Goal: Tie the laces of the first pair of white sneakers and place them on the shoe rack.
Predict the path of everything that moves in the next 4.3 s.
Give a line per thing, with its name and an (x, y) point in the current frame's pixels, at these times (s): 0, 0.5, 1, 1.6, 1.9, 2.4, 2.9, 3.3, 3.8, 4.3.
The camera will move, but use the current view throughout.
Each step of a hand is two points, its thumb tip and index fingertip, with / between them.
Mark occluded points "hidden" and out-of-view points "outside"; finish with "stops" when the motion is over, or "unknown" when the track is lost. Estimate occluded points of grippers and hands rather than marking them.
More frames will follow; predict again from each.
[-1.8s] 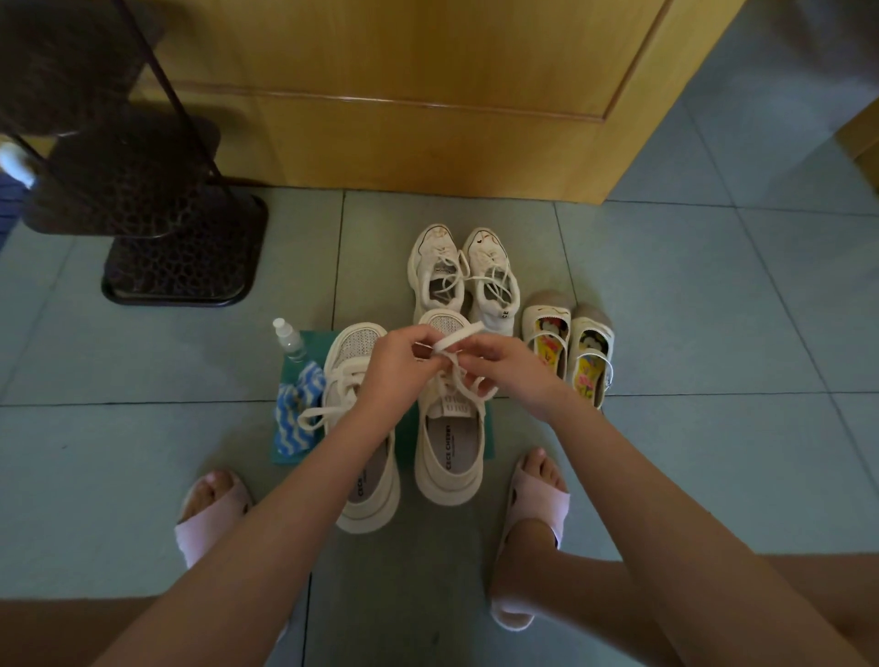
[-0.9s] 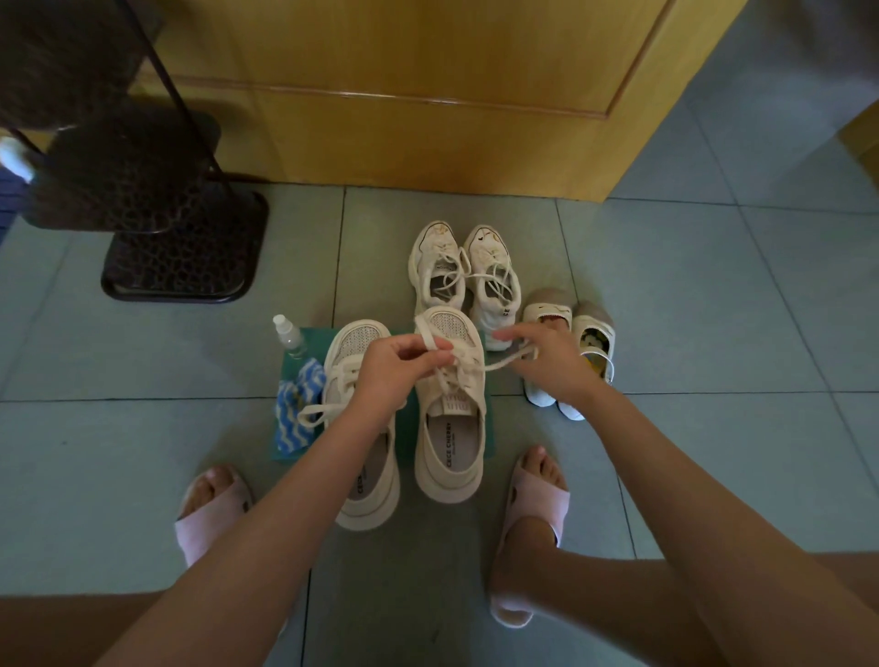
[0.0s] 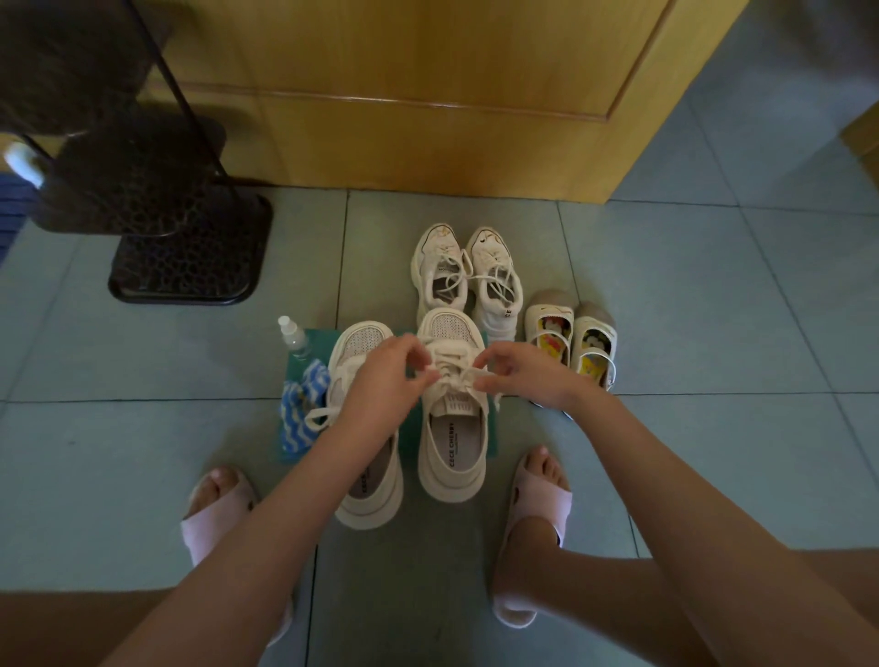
left hand: (439, 368)/(429, 362) (424, 373)/(412, 384) (439, 338)/(458, 349) (469, 352)/(465, 366) (468, 346)/(469, 364) (466, 350)/(473, 363) (459, 347)/(466, 340) (461, 367)/(458, 354) (459, 369)/(449, 345) (458, 365)/(457, 354)
right hand: (471, 384)/(472, 372) (506, 382)/(512, 392) (475, 351)/(479, 353) (470, 336)/(462, 341) (464, 352)/(462, 343) (466, 358)/(467, 355) (461, 357)/(464, 354) (465, 374)/(462, 369) (456, 371)/(455, 372) (459, 371)/(458, 380)

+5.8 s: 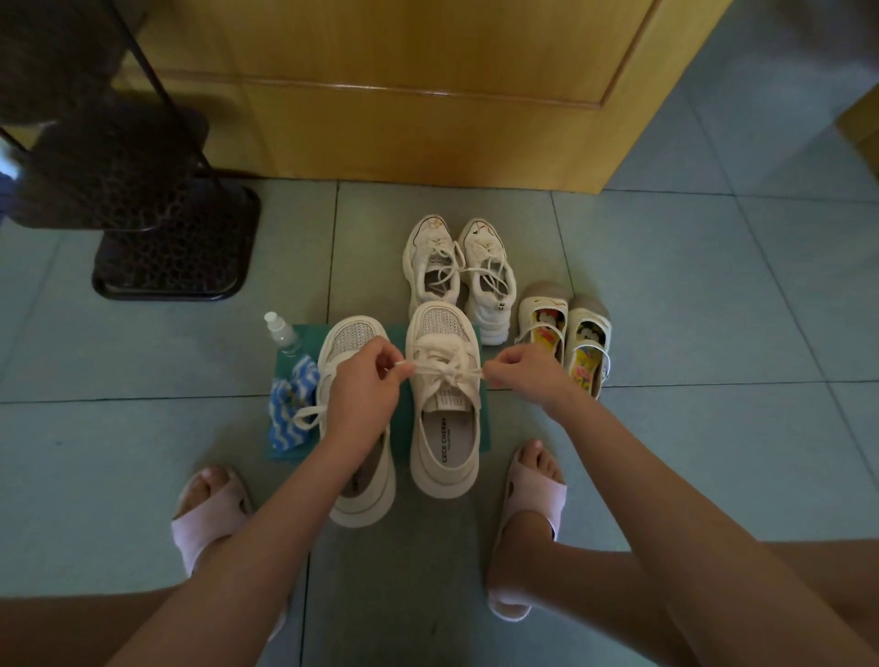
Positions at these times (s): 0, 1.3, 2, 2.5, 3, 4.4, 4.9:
white mesh-toe sneaker: (445, 402) (443, 402) (432, 417) (429, 421) (427, 418) (428, 415) (432, 421)
left hand: (410, 358)/(403, 361) (410, 367)/(409, 363) (372, 469)/(326, 430) (394, 511)/(343, 430) (393, 495)/(326, 426) (382, 488)/(329, 430) (396, 485)/(327, 423)
right hand: (483, 369)/(490, 380) (470, 378)/(482, 386) (453, 441)/(462, 409) (387, 493)/(443, 426) (390, 477)/(456, 419) (401, 481)/(447, 418) (393, 480)/(451, 425)

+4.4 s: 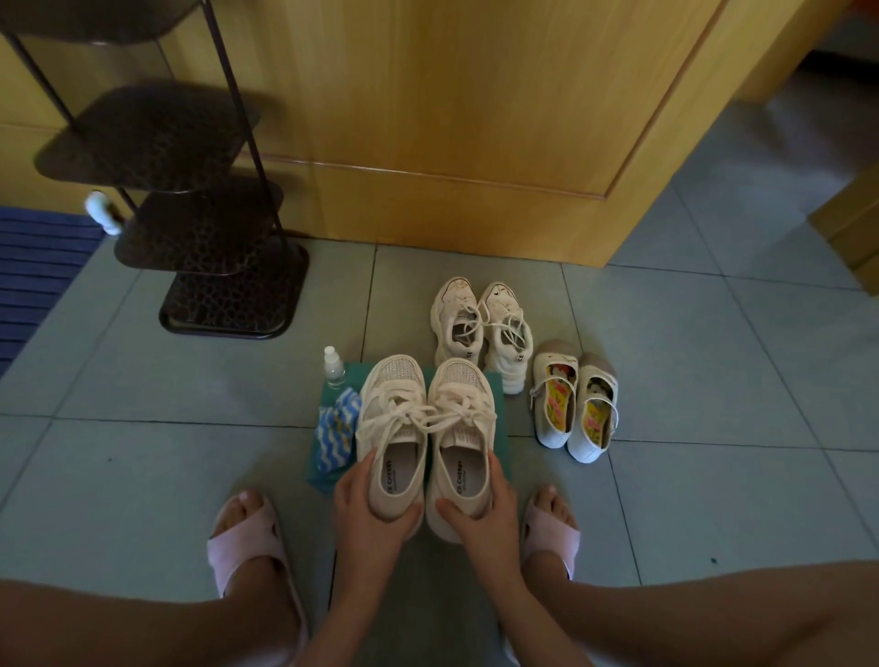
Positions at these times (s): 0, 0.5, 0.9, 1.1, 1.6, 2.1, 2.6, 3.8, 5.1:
white mesh-toe sneaker: (394, 443) (396, 445) (401, 442) (403, 434) (320, 277) outside outside outside outside
white mesh-toe sneaker: (460, 446) (464, 450) (467, 448) (472, 440) (436, 285) (242, 150) (138, 34) outside outside
left hand: (416, 511)/(372, 454) (432, 505)/(370, 448) (424, 500)/(389, 448) (418, 496)/(388, 438) (349, 344)/(298, 277) (18, 162)/outside outside outside outside
right hand: (435, 504)/(476, 451) (428, 501)/(479, 456) (446, 500)/(478, 454) (454, 494)/(486, 446) (410, 352)/(454, 291) (143, 171)/(203, 100) outside outside outside

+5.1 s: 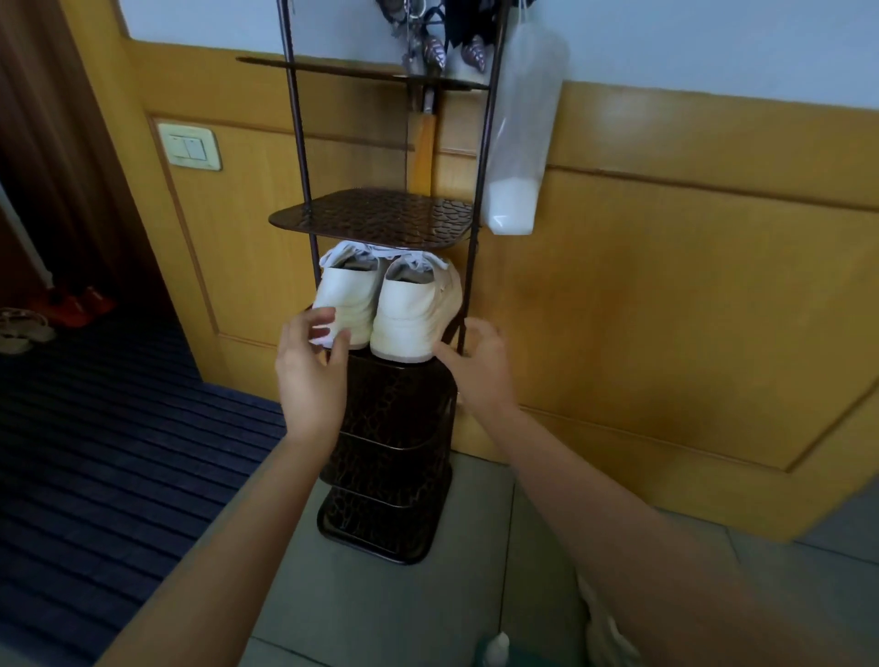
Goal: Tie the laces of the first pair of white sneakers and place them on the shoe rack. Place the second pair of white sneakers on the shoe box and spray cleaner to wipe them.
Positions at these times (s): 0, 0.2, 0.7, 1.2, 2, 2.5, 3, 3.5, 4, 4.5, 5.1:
stained white sneaker with black trim: (604, 630) (604, 630) (604, 630) (604, 630) (618, 609) (639, 587) (615, 656) outside outside outside outside
stained white sneaker with black trim: (693, 630) (693, 630) (693, 630) (693, 630) (679, 629) (706, 612) outside outside outside outside outside
left hand: (343, 327)/(332, 308) (436, 383)/(436, 369) (623, 532)/(612, 527) (640, 608)/(609, 587) (614, 627)/(602, 587) (628, 604)/(627, 560) outside/(601, 624) outside outside outside (508, 619)/(506, 592)
right hand: (434, 338)/(463, 318) (519, 371)/(522, 362) (726, 543)/(722, 550) (718, 651)/(719, 657) (707, 662)/(699, 638) (741, 646)/(732, 612) outside outside outside outside (582, 666)/(581, 625)

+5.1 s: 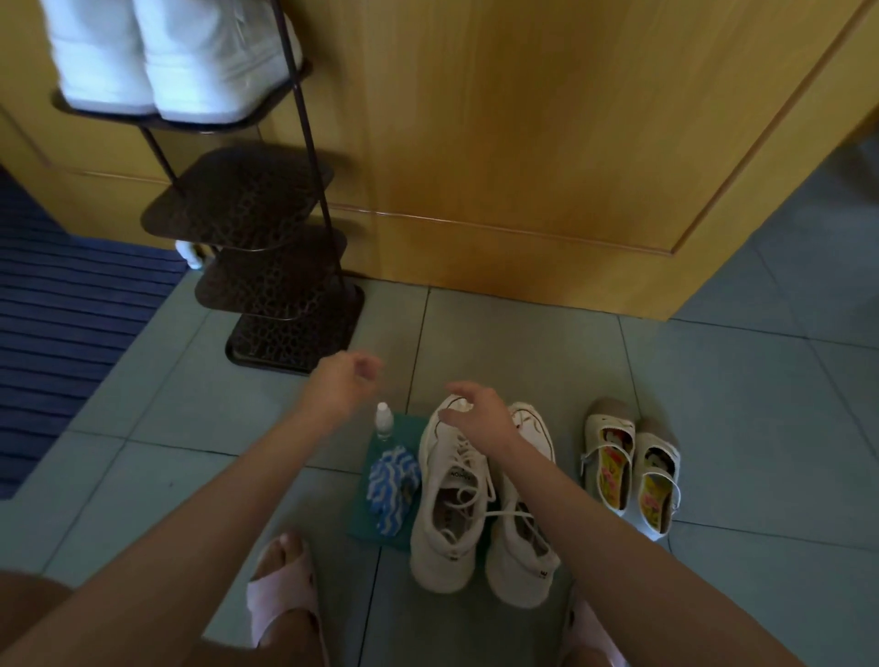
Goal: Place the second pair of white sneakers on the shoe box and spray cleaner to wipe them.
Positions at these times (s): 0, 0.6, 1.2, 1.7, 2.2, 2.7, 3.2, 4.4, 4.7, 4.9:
small clear spray bottle: (385, 424) (392, 413) (496, 355) (497, 367) (486, 357) (490, 364) (481, 380) (487, 374) (513, 374) (531, 374)
blue and white zigzag cloth: (393, 487) (393, 487) (393, 487) (404, 424) (434, 371) (422, 375) (410, 387) (407, 383) stops
left hand: (374, 386)/(377, 368) (392, 397)/(389, 391) (416, 441)/(416, 413) (407, 428)/(398, 424) (431, 362)/(428, 358) (420, 365)/(415, 360) (407, 376)/(401, 374) (402, 371)/(398, 369) (405, 370)/(400, 370) (408, 366)/(405, 363)
right hand: (439, 411)/(447, 384) (422, 403)/(421, 369) (487, 346)/(474, 349) (488, 345)/(473, 366) (481, 337)/(464, 357) (478, 340)/(483, 382) (459, 375)/(487, 394) (466, 374)/(498, 388) (475, 364)/(508, 384) (517, 360)/(547, 388)

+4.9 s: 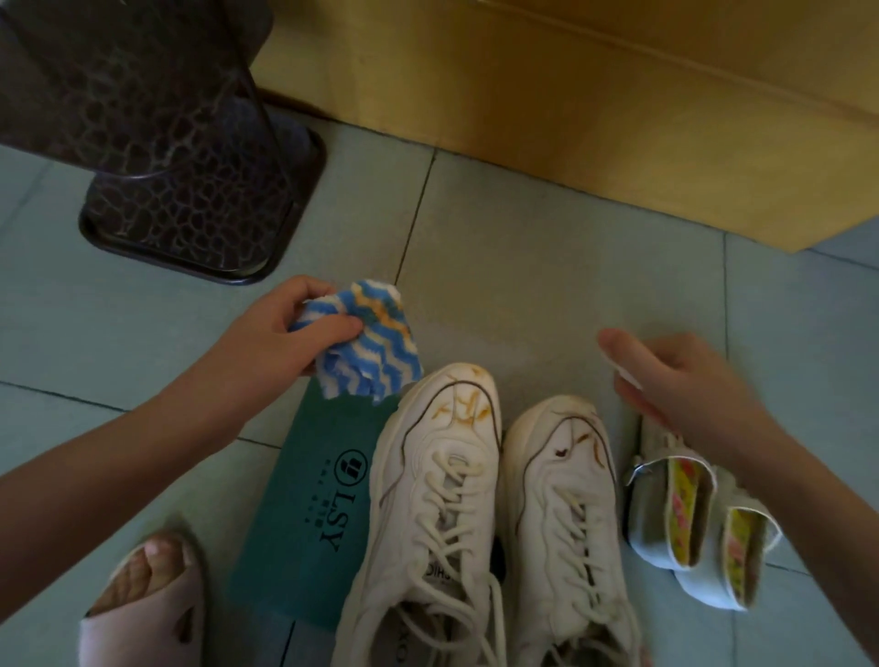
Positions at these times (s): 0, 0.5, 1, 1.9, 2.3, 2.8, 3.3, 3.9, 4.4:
small clear spray bottle: (628, 375) (653, 403) (651, 388) (648, 362) (405, 354) (307, 395) (300, 398) stops
blue and white zigzag cloth: (363, 340) (408, 317) (407, 324) (409, 323) (329, 270) (239, 253) (263, 223) (500, 343) (412, 393)
left hand: (359, 310)/(356, 301) (395, 284)/(392, 278) (390, 293)/(394, 283) (392, 292)/(393, 282) (312, 241)/(311, 234) (229, 229)/(224, 219) (272, 194)/(265, 171) (459, 383)/(441, 336) (469, 493)/(402, 396)
right hand: (591, 327)/(648, 401) (586, 367)/(650, 431) (629, 398)/(668, 463) (593, 348)/(600, 379) (383, 372)/(357, 349) (295, 421)/(275, 385) (403, 269)/(388, 224) (515, 318)/(512, 293) (444, 402)/(399, 384)

